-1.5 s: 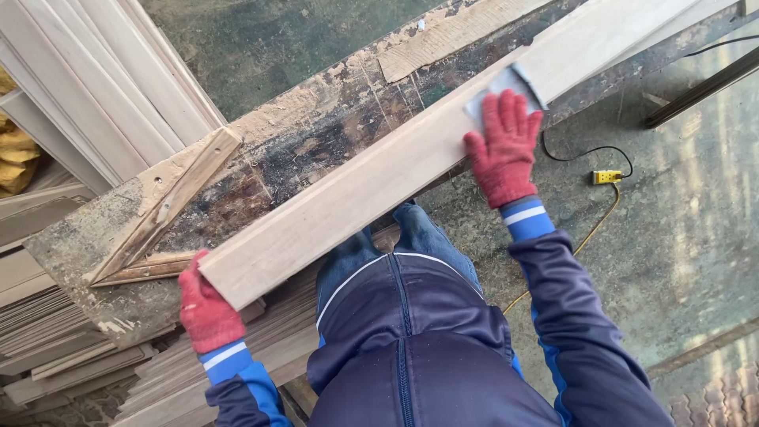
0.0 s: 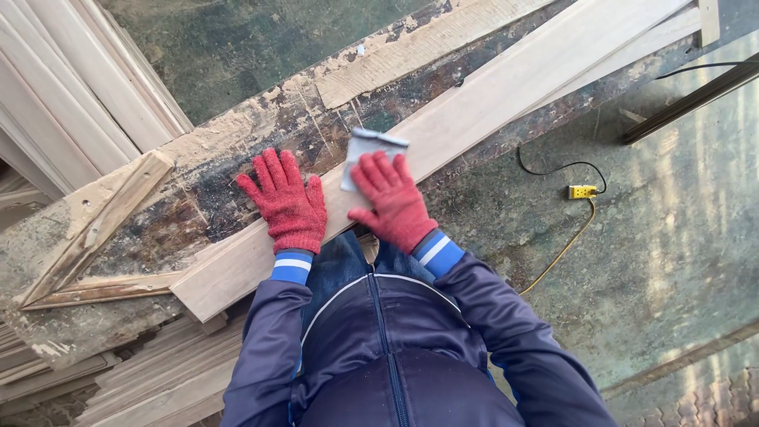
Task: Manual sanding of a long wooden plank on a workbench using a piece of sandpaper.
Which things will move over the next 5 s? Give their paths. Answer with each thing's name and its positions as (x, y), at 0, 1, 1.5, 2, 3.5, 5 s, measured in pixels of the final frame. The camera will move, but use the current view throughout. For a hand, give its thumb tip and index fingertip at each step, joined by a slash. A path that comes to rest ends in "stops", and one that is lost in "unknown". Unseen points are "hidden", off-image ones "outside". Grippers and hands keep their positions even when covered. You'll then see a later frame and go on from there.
grey folded sandpaper: (374, 159) (407, 151) (443, 119) (479, 98) (298, 189) (346, 161)
long pale wooden plank: (427, 142) (433, 139) (436, 134) (419, 144) (387, 157) (383, 160)
left hand: (317, 178)/(286, 154) (314, 181)/(283, 157) (313, 176)/(275, 166) (311, 174)/(274, 165) (240, 222)/(204, 212) (238, 224)/(197, 216)
right hand: (344, 217)/(352, 167) (386, 212)/(385, 167) (436, 186)/(424, 142) (465, 163)/(463, 118) (303, 249)/(286, 207) (340, 224)/(332, 185)

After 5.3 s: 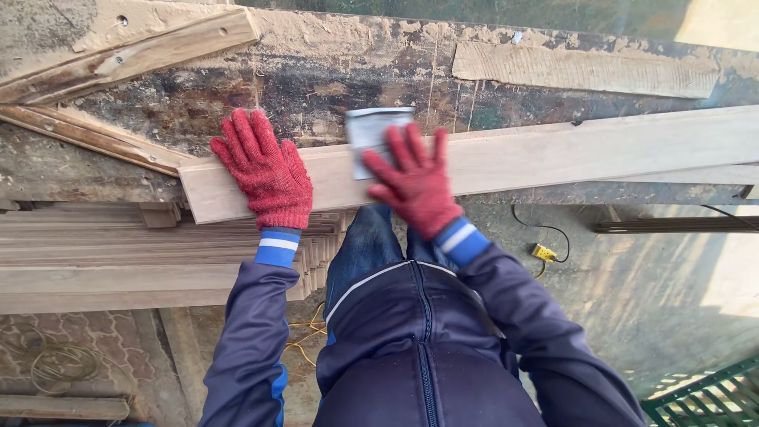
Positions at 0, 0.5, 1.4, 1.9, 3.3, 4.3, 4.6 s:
grey folded sandpaper: (379, 141) (342, 143) (509, 155) (474, 163) (409, 146) (420, 135) (335, 148)
long pale wooden plank: (492, 159) (493, 161) (482, 163) (486, 163) (457, 167) (469, 166) (458, 170)
left hand: (293, 143)/(258, 113) (288, 141)/(257, 113) (291, 143)/(259, 114) (291, 144)/(258, 112) (227, 152)/(171, 130) stops
right hand: (365, 191)/(363, 154) (319, 201)/(316, 159) (464, 195)/(484, 162) (438, 213)/(451, 172) (380, 208)/(384, 157) (397, 196)/(398, 147) (319, 215)/(314, 164)

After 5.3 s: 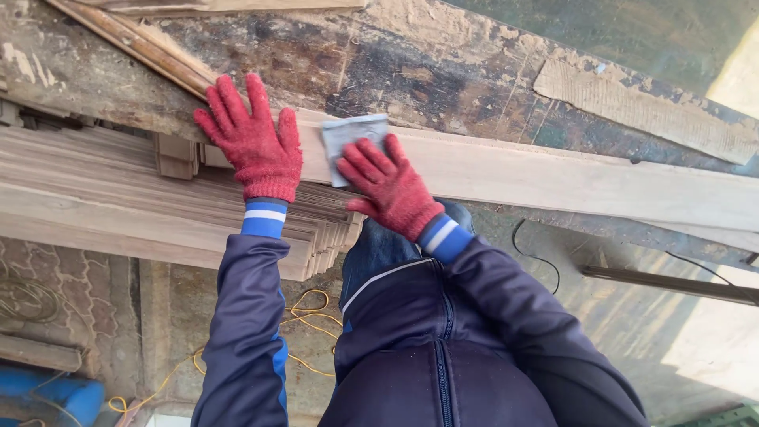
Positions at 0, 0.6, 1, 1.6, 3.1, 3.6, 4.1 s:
grey folded sandpaper: (356, 147) (423, 142) (668, 197) outside (632, 177) (643, 180) (663, 183)
long pale wooden plank: (516, 176) (547, 177) (555, 182) (588, 184) (548, 176) stops
left hand: (293, 108)/(252, 76) (297, 112)/(261, 74) (321, 122)/(285, 79) (548, 142)/(528, 102) (531, 136)/(530, 95) stops
right hand: (346, 208)/(339, 160) (395, 200)/(407, 151) (611, 197)/(651, 184) (714, 210)/(744, 197) (620, 225)/(619, 189) (634, 227)/(633, 191) (646, 225)/(649, 192)

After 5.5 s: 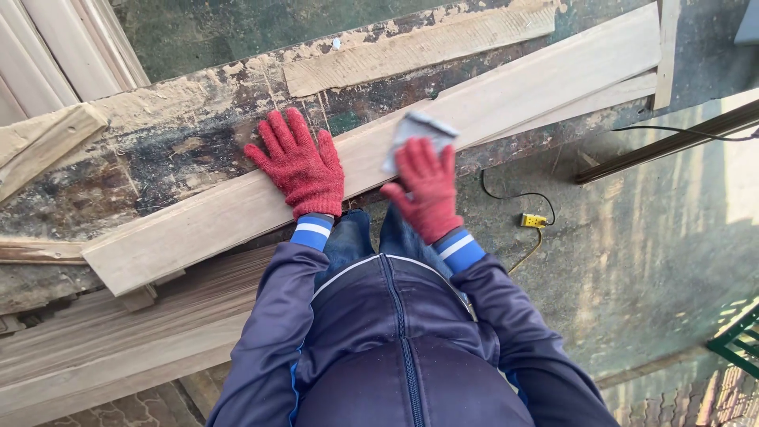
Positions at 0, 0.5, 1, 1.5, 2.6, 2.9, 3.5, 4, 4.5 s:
grey folded sandpaper: (420, 144) (438, 137) (478, 106) (495, 87) (469, 129) (529, 112) (525, 97) (471, 99) (465, 126)
left hand: (326, 132)/(292, 112) (327, 132)/(292, 113) (326, 133)/(291, 113) (325, 132)/(291, 114) (324, 134)/(292, 113) (324, 135)/(292, 116) (301, 143)/(265, 123) (282, 152)/(252, 129) (294, 151)/(264, 127)
right hand: (378, 187)/(393, 150) (396, 183)/(413, 142) (426, 154)/(448, 109) (445, 121)/(468, 86) (426, 170)/(438, 138) (487, 139)/(504, 112) (477, 116)/(501, 90) (442, 133)/(449, 102) (438, 162)/(441, 133)

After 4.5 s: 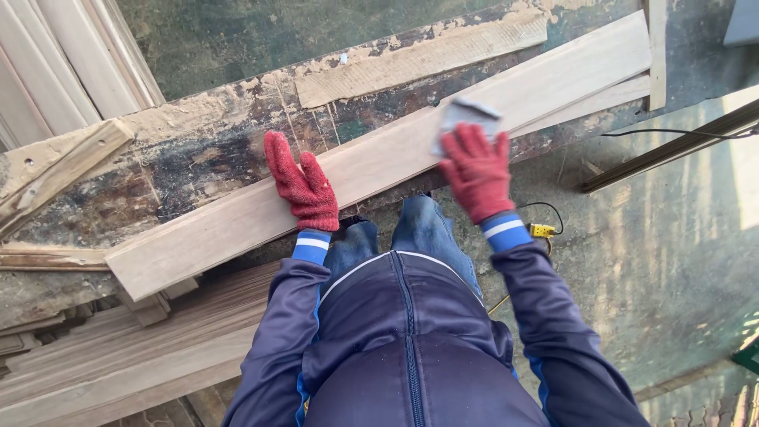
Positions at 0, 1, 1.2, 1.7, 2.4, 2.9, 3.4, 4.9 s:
grey folded sandpaper: (466, 128) (483, 110) (595, 38) (513, 77) (540, 83) (528, 75) (458, 104) (445, 121)
long pale wooden plank: (385, 158) (425, 138) (429, 139) (427, 136) (419, 141) (415, 142) (419, 142) (400, 146)
left hand: (305, 155)/(277, 133) (405, 110)/(355, 96) (399, 113)/(350, 101) (403, 111)/(357, 96) (397, 115)/(353, 103) (395, 116)/(351, 105) (396, 115)/(354, 103) (394, 112)/(348, 105)
right hand: (441, 164)/(444, 137) (473, 161)/(468, 129) (561, 77)/(565, 48) (485, 130)/(482, 94) (518, 125)/(511, 99) (496, 126)/(502, 80) (442, 161)/(431, 117) (429, 181)/(420, 142)

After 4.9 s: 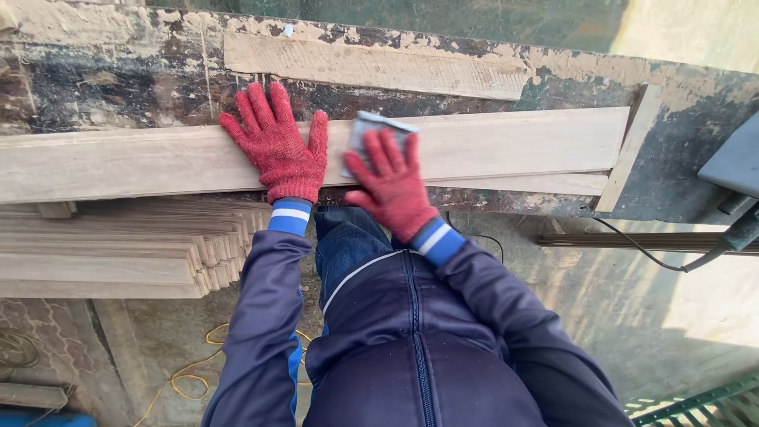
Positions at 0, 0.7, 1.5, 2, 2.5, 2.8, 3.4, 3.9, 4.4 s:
grey folded sandpaper: (379, 145) (383, 152) (467, 146) (396, 154) (364, 146) (626, 162) (628, 150) (648, 125) (501, 126)
long pale wooden plank: (320, 153) (324, 154) (324, 156) (316, 157) (325, 154) (337, 156) (339, 154) (341, 155) (360, 154)
left hand: (324, 114)/(276, 86) (323, 115)/(278, 89) (300, 144)/(275, 106) (275, 157)/(243, 118) (277, 156)/(245, 115) (278, 159)/(248, 116) (275, 155)/(242, 116) (283, 153)/(254, 119) (325, 163)/(260, 119)
right hand: (341, 199)/(344, 157) (353, 208)/(366, 153) (430, 182)/(453, 148) (370, 196)/(379, 157) (335, 205)/(342, 157) (573, 168)/(606, 150) (565, 156)/(598, 140) (601, 136)/(625, 116) (450, 166)/(473, 128)

